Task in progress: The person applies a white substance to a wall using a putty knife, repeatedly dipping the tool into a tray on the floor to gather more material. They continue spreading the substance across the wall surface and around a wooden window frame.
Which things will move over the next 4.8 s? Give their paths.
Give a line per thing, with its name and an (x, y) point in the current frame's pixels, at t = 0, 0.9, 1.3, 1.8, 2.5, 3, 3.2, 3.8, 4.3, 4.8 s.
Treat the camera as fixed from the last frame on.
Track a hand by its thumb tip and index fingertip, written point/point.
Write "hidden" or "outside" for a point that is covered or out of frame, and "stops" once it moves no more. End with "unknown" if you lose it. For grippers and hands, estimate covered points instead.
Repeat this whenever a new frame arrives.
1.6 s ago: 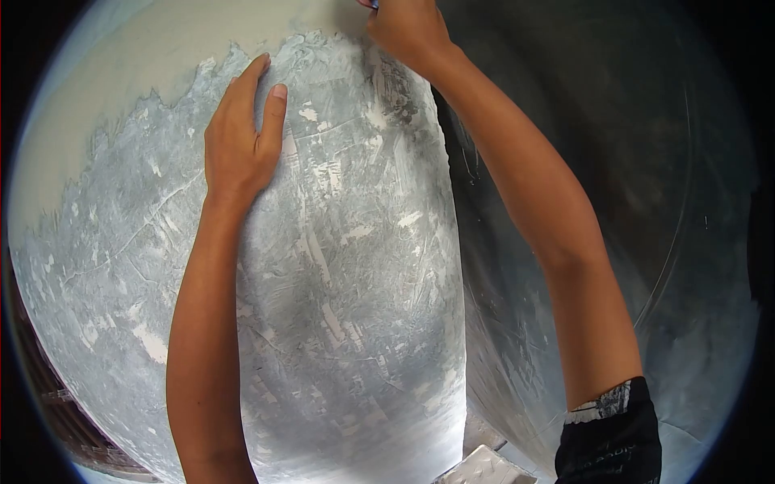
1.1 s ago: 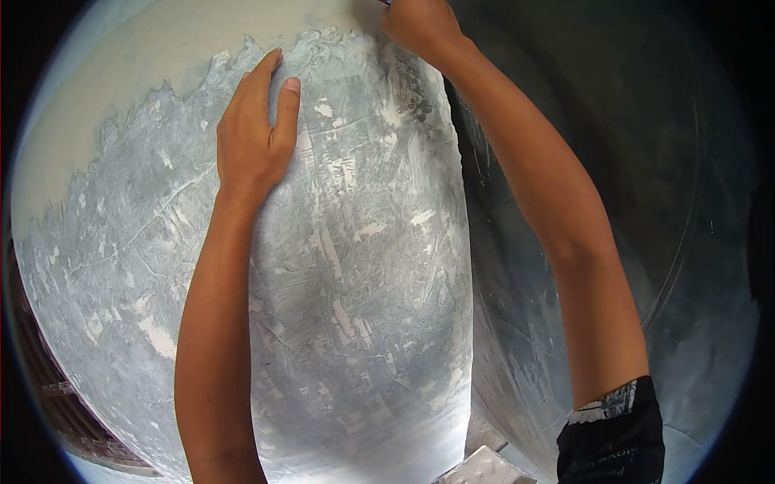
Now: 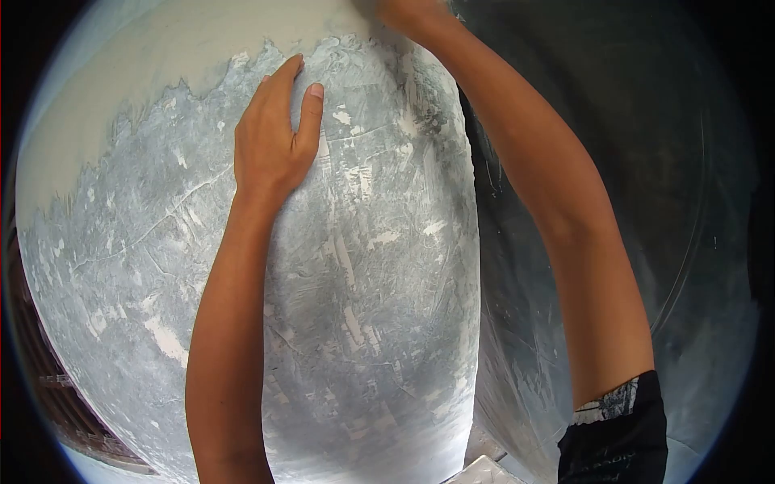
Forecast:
pink plastic putty scraper: hidden hidden (392, 13) (372, 15) (384, 15) (391, 15) (357, 100) (368, 224) (440, 428) (468, 468)
left hand: (312, 86)/(297, 60) (316, 87)/(297, 62) (316, 87)/(298, 62) (315, 87)/(298, 62) (315, 87)/(299, 62) (309, 85)/(295, 60) (305, 85)/(295, 61) (277, 138)/(267, 107) (310, 441)/(306, 404) outside/(397, 465)
right hand: outside outside (404, 33)/(400, 31) (389, 39)/(379, 38) (409, 8)/(410, 11) (405, 37)/(405, 34) (391, 108)/(384, 102) (390, 251)/(385, 247) (448, 433)/(441, 433) (472, 476)/(468, 474)

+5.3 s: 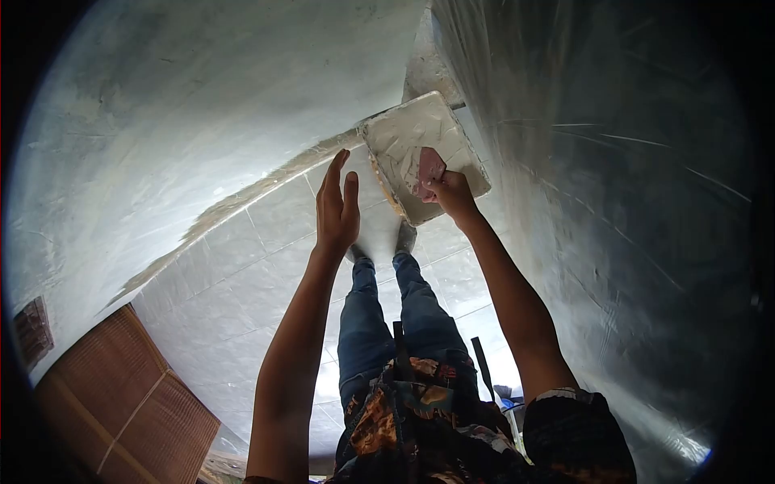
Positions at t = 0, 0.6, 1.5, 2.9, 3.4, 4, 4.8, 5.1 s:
pink plastic putty scraper: (423, 172) (386, 186) (411, 203) (397, 172) (404, 168) (398, 169) (403, 179) (416, 150)
left hand: (351, 173)/(343, 151) (348, 205)/(342, 192) (335, 200)/(331, 187) (345, 216)/(340, 202) unknown
right hand: (423, 181)/(420, 184) (385, 199)/(388, 198) (401, 207)/(401, 211) (405, 181)/(406, 178) (409, 176)/(411, 169) (405, 173)/(407, 161) (416, 183)/(407, 169) (437, 172)/(426, 135)

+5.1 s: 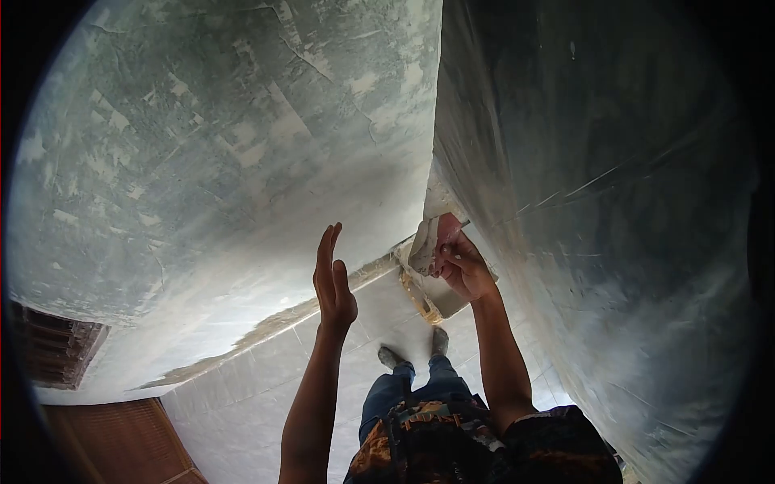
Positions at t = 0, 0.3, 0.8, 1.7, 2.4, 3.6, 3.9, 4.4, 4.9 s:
pink plastic putty scraper: (434, 242) (441, 207) (424, 11) hidden hidden hidden hidden hidden hidden
left hand: (339, 260)/(331, 226) (295, 260)/(285, 192) unknown
right hand: (444, 250)/(437, 235) (453, 226)/(447, 200) (466, 69)/(451, 3) unknown

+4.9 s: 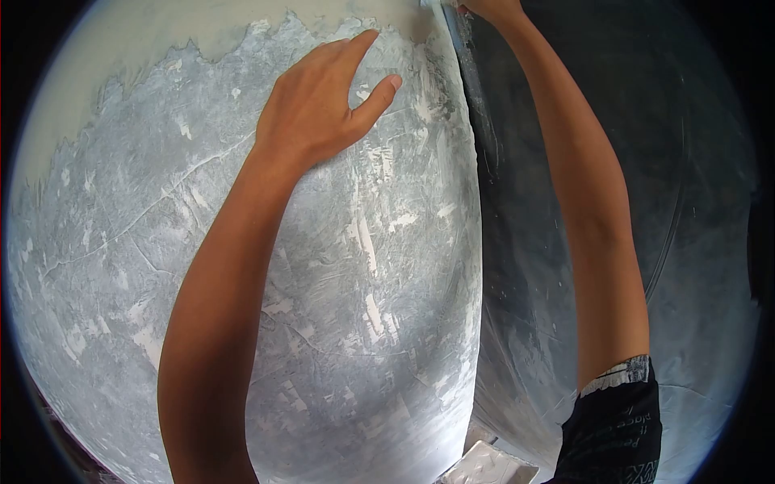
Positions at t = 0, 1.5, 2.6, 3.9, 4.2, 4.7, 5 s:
pink plastic putty scraper: hidden (437, 7) (438, 13) (449, 52) (453, 41) (458, 25) (423, 32)
right hand: outside (437, 14)/(437, 13) (433, 13)/(433, 13) (463, 71)/(455, 53) outside (459, 32)/(453, 23) (441, 55)/(438, 40)

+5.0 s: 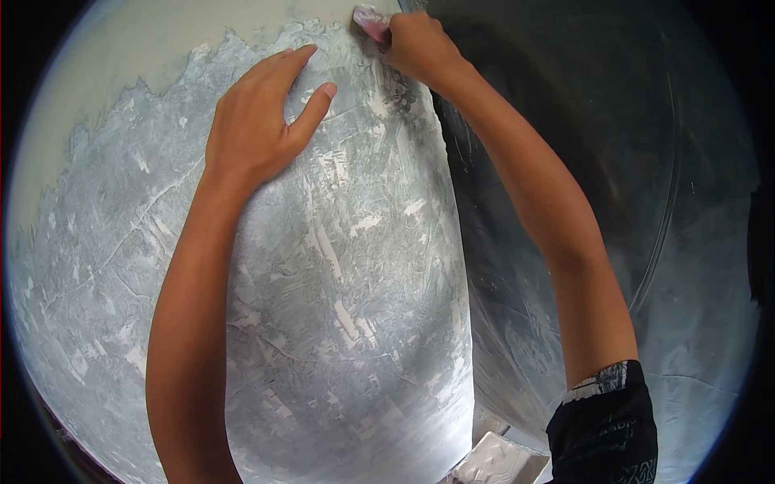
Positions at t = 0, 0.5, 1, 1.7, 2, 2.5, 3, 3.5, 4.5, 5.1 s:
pink plastic putty scraper: (373, 24) (437, 10) outside (394, 16) (383, 23) (365, 38) (369, 45) (353, 43) (362, 24) (364, 44)
right hand: (394, 44)/(391, 30) outside/(452, 11) outside/(434, 4) (364, 14)/(382, 7) unknown

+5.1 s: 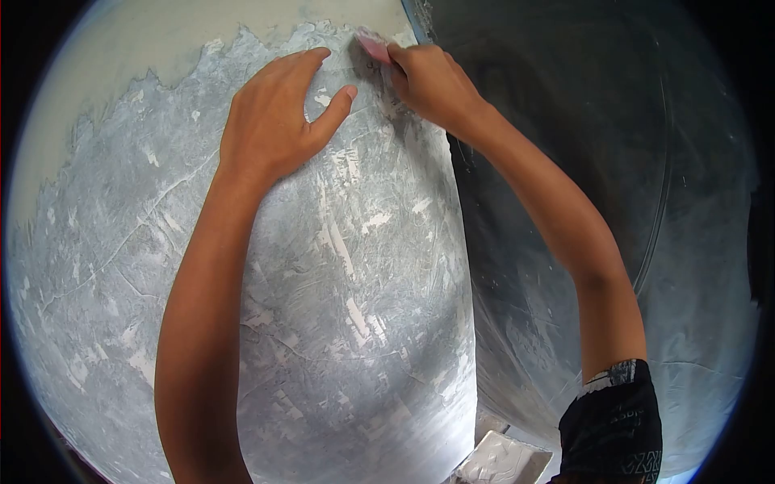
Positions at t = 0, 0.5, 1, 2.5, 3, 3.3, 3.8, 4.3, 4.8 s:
pink plastic putty scraper: (374, 46) (364, 43) (369, 16) hidden (401, 13) (376, 28) (385, 29) (384, 26) (384, 40)
right hand: (398, 60)/(394, 52) (389, 57)/(390, 53) (390, 34)/(385, 23) outside (401, 25)/(398, 20) (393, 51)/(398, 49) (401, 49)/(405, 39) (396, 48)/(399, 36) (401, 59)/(404, 54)

